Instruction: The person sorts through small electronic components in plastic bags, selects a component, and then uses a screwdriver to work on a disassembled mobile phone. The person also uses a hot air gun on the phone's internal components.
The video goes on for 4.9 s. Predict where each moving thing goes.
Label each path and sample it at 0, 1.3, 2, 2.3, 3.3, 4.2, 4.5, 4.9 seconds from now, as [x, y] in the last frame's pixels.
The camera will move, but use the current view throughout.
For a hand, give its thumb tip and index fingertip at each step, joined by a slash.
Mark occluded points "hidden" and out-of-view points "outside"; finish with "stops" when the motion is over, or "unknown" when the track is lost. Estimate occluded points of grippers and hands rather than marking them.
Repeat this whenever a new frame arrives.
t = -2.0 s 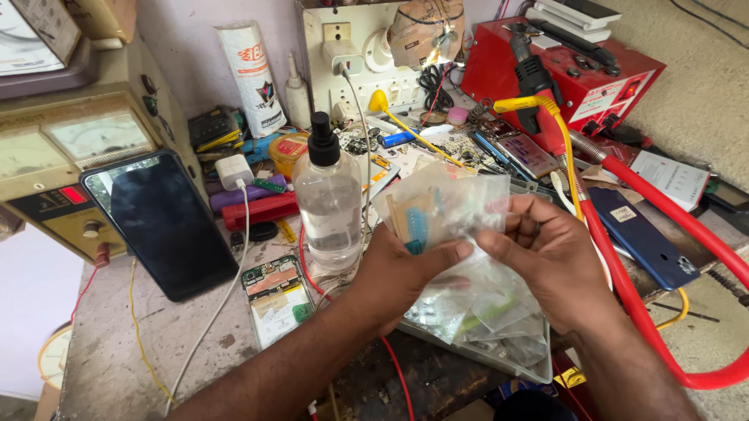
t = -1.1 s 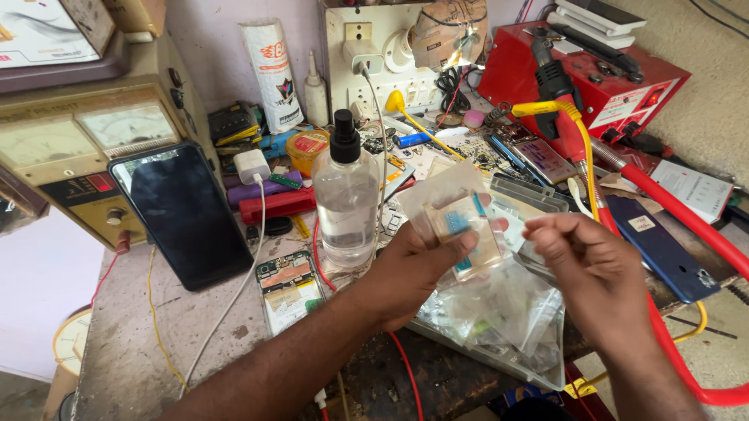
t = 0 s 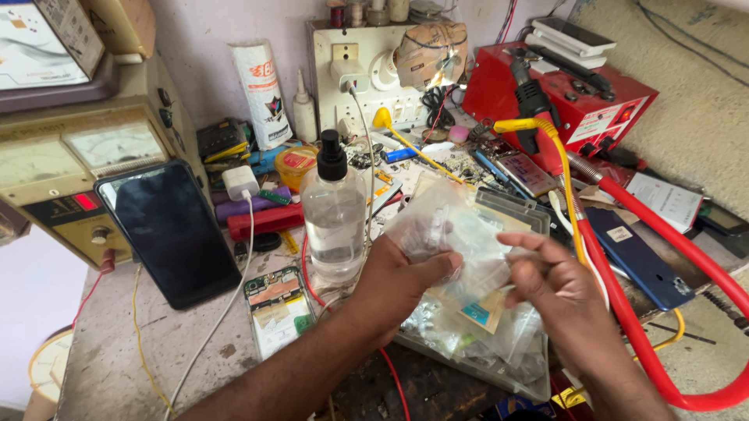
bunch of clear component bags: [451, 240] [471, 262] [467, 253] [481, 256] [468, 292] [472, 294] [476, 296] [493, 268]
left hand: [454, 262]/[457, 237] [458, 272]/[457, 259] [465, 272]/[471, 259] [461, 271]/[458, 257] [448, 280]/[449, 262] [462, 289]/[445, 274] [475, 295]/[458, 266] [495, 319]/[476, 234]
right hand: [512, 264]/[501, 241] [491, 267]/[500, 226] [487, 274]/[488, 237] [504, 270]/[516, 240] [490, 308]/[495, 288] [489, 307]/[492, 290] [499, 297]/[500, 278] [521, 278]/[526, 266]

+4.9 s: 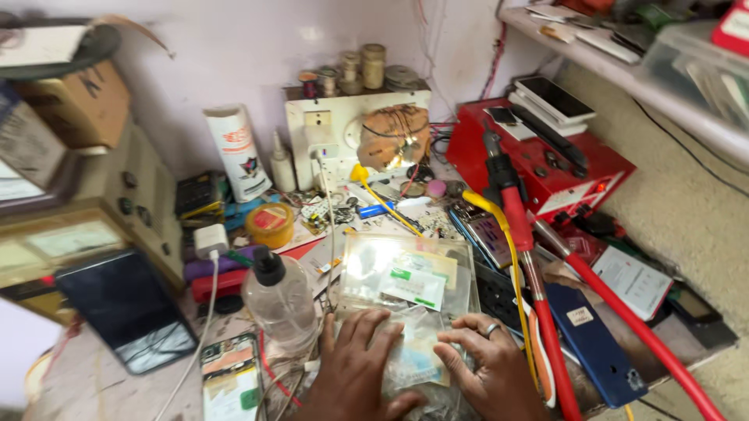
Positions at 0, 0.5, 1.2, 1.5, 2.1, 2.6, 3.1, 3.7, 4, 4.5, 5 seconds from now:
bunch of clear component bags: [415, 351] [424, 326] [413, 327] [406, 338] hidden hidden [377, 286] [348, 303] [319, 323] [353, 299] [351, 301]
tan packet with blue label: [419, 367] [419, 367] [419, 367] [419, 367] [419, 367] [419, 367] [419, 367] [419, 367] [419, 367] [427, 315] [413, 324]
left hand: [420, 404]/[396, 324] [418, 355]/[407, 315] [407, 359]/[390, 303] [402, 366]/[389, 318] unknown
right hand: [440, 354]/[443, 338] [440, 342]/[450, 324] [429, 324]/[429, 295] [427, 338]/[426, 310] [430, 312]/[419, 293] [427, 293]/[424, 260] [416, 299]/[409, 281] [424, 300]/[422, 287] [410, 350]/[415, 306] [440, 303]/[426, 304] [431, 319]/[428, 306]

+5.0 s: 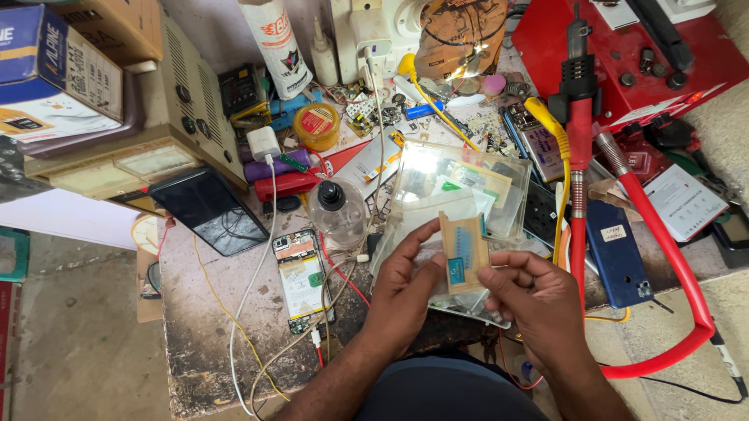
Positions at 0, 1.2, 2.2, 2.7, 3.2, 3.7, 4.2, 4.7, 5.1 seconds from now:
bunch of clear component bags: [421, 240] [394, 234] [425, 275] [399, 258] [401, 260] [361, 280] [371, 282] [372, 279] [386, 284]
tan packet with blue label: [465, 251] [396, 250] hidden hidden hidden hidden hidden hidden hidden
small bag of black connectors: hidden hidden hidden hidden hidden [428, 252] [429, 251] [446, 236] [399, 289]
left hand: [443, 260]/[446, 220] [400, 260]/[410, 237] [425, 283]/[432, 272] [402, 276]/[403, 241] [407, 269]/[409, 250] [358, 290]/[335, 249] [370, 294]/[376, 273] [377, 291]/[382, 272] [394, 290]/[395, 288]
right hand: [487, 274]/[488, 258] [461, 279]/[480, 239] [490, 257]/[488, 247] [494, 248]/[504, 221] [465, 257]/[472, 244] [418, 277]/[444, 233] [426, 267]/[444, 247] [452, 243]/[453, 237] [436, 268]/[438, 256]

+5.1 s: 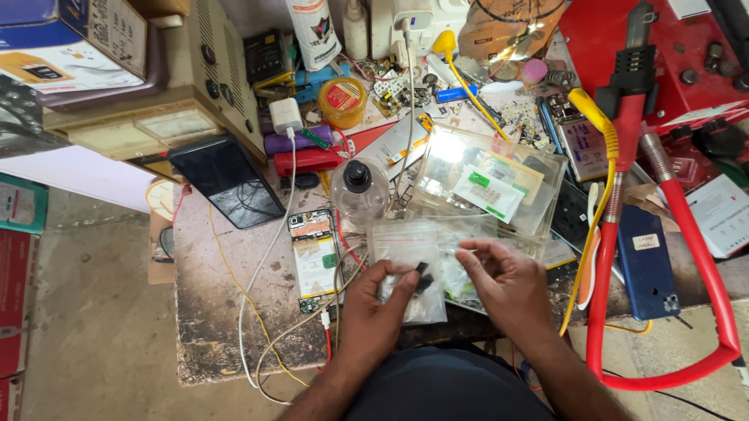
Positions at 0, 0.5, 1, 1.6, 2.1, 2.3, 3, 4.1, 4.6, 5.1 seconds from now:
bunch of clear component bags: [406, 269] [402, 273] [429, 259] [394, 278] [430, 263] [433, 262] [413, 280] [406, 275] [434, 267] [400, 279]
bag with lime-bordered label: [460, 278] [460, 278] [460, 278] [460, 278] [460, 278] [465, 272] [484, 252] [410, 274] [431, 278] [405, 273]
clear bag of tiny chips: hidden [460, 223] [444, 245] hidden hidden hidden hidden hidden hidden hidden
clear bag with black strips: hidden hidden hidden hidden hidden hidden hidden [507, 226] [445, 256] [405, 268]
left hand: [414, 277]/[414, 275] [401, 278]/[376, 228] [420, 260]/[432, 246] [401, 286]/[340, 226] [438, 281]/[389, 217] [439, 271]/[398, 215] [408, 291]/[387, 244] [415, 287]/[416, 262] [432, 273]/[439, 259] [403, 288]/[343, 226]
right hand: [459, 257]/[460, 244] [485, 239]/[485, 238] [482, 268]/[479, 258] [467, 271]/[480, 236] [528, 238]/[530, 225] [523, 241]/[520, 228] [483, 266]/[483, 244] [550, 203]/[532, 193] [475, 240]/[473, 236] [468, 261]/[480, 235]

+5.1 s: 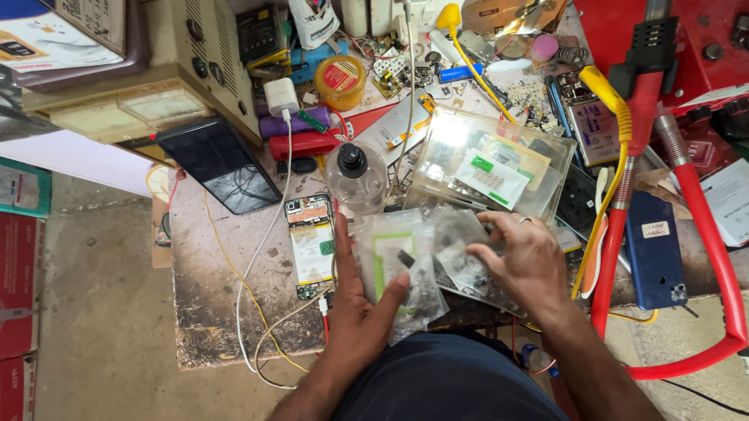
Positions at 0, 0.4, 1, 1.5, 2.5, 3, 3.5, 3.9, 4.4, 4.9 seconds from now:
bunch of clear component bags: [398, 269] [401, 257] [440, 244] [441, 240] [465, 226] [456, 227] [454, 230] [445, 230] [443, 226] [465, 239]
bag with lime-bordered label: [396, 267] [397, 248] hidden hidden hidden hidden hidden hidden hidden hidden
zip bag of metal connectors: [466, 251] [496, 216] [460, 256] hidden hidden hidden hidden hidden hidden hidden
zip bag of charging ports: hidden hidden hidden [499, 225] [500, 203] [471, 228] hidden hidden hidden hidden
clear bag of small metal parts: hidden hidden hidden hidden hidden [528, 209] [487, 244] [540, 210] [535, 209] [478, 222]
left hand: [401, 278]/[339, 214] [407, 265]/[408, 234] [441, 255]/[449, 235] [439, 244]/[434, 207] [462, 229]/[466, 196] [449, 228]/[450, 199] [428, 211]/[456, 201] [427, 211]/[453, 202] [431, 211]/[454, 197] [454, 223]/[473, 217]
right hand: [471, 250]/[484, 223] [525, 220]/[520, 214] [500, 232]/[515, 216] [504, 232]/[512, 225] [531, 195]/[514, 189] [521, 228]/[530, 208] [501, 259]/[499, 240] [587, 192]/[580, 175] [585, 185]/[575, 181] [503, 197]/[509, 179]

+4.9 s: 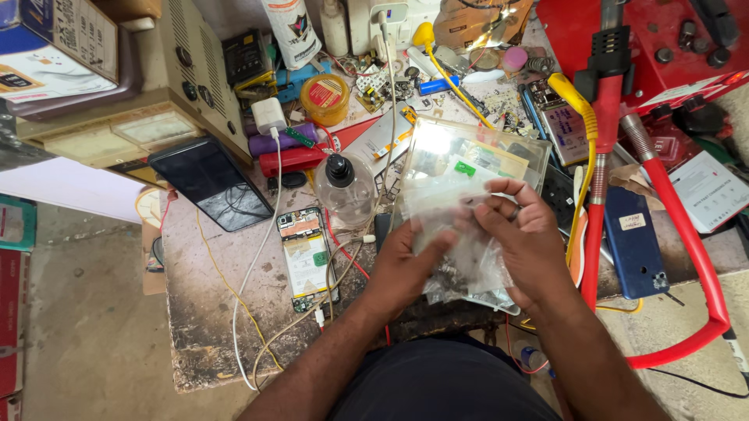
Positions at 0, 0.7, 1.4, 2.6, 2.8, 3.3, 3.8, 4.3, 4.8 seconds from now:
bunch of clear component bags: [451, 246] [442, 247] [445, 256] [449, 253] [450, 251] [436, 255] [430, 256] [447, 272] [448, 270]
white packet with green label: [474, 177] [474, 177] [474, 177] [446, 248] [445, 247] [432, 246] [421, 245] [437, 249] hidden
small clear bag of brownish parts: hidden hidden hidden [495, 179] [508, 222] [441, 263] [435, 268] hidden hidden
clear bag of black chip strips: hidden hidden hidden hidden [471, 163] [471, 163] [506, 173] [461, 283] [458, 270]
left hand: [439, 230]/[457, 224] [439, 249]/[381, 183] [439, 261]/[389, 205] [447, 248]/[424, 216] [440, 239]/[429, 216] [441, 257]/[418, 223] [433, 261]/[412, 225] [437, 264]/[429, 234] [447, 264]/[437, 231]
right hand: [484, 203]/[488, 186] [511, 205]/[525, 204] [491, 180]/[501, 162] [510, 165]/[521, 161] [517, 210]/[519, 197] [486, 203]/[531, 163] [506, 186]/[534, 156] [474, 269]/[464, 204] [497, 180]/[504, 161]

